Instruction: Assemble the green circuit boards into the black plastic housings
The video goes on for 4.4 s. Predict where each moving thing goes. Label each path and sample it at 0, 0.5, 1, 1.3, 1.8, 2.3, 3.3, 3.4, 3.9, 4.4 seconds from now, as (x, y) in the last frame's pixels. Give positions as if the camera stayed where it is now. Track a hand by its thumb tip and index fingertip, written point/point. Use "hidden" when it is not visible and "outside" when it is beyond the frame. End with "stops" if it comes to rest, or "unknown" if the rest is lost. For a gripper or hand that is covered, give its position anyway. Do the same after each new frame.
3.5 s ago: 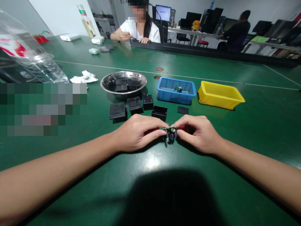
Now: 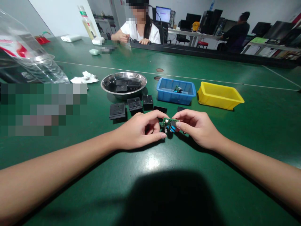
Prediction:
green circuit board with blue components: (170, 126) (170, 127) (170, 128) (169, 132) (168, 128) (169, 129) (172, 128) (171, 128) (171, 128) (173, 131)
left hand: (167, 136)/(169, 123) (168, 141)/(168, 126) (166, 138)/(168, 127) (167, 139)/(170, 133) (167, 136)/(168, 133) (167, 137)/(168, 133) (167, 136)/(168, 124) (167, 136)/(169, 125) (167, 136)/(169, 125) (167, 136)/(169, 129)
right hand: (174, 125)/(172, 122) (174, 124)/(171, 123) (174, 126)/(171, 123) (173, 129)/(169, 125) (173, 136)/(167, 123) (174, 136)/(171, 129) (170, 142)/(172, 132) (170, 141)/(171, 132) (171, 140)/(170, 133) (172, 137)/(172, 134)

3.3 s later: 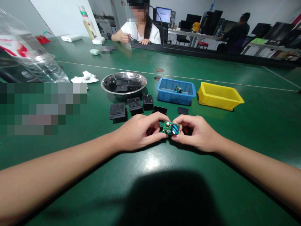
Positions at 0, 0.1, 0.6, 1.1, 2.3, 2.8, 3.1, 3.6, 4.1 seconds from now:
green circuit board with blue components: (172, 128) (171, 128) (171, 128) (173, 131) (173, 133) (173, 133) (173, 132) (173, 133) (173, 135)
left hand: (167, 136)/(168, 125) (167, 137)/(168, 125) (167, 136)/(169, 125) (167, 136)/(169, 129) (166, 136)/(170, 128) (166, 136)/(170, 130) stops
right hand: (169, 142)/(172, 133) (170, 141)/(171, 132) (171, 140)/(170, 133) (172, 137)/(172, 134) (176, 136)/(176, 134) stops

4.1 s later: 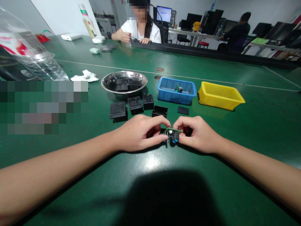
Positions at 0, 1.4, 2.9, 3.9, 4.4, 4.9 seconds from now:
right hand: (175, 137)/(176, 136) (176, 137)/(173, 135) (173, 142)/(171, 134) (174, 143)/(171, 134) (175, 142)/(171, 135) (176, 141)/(171, 135)

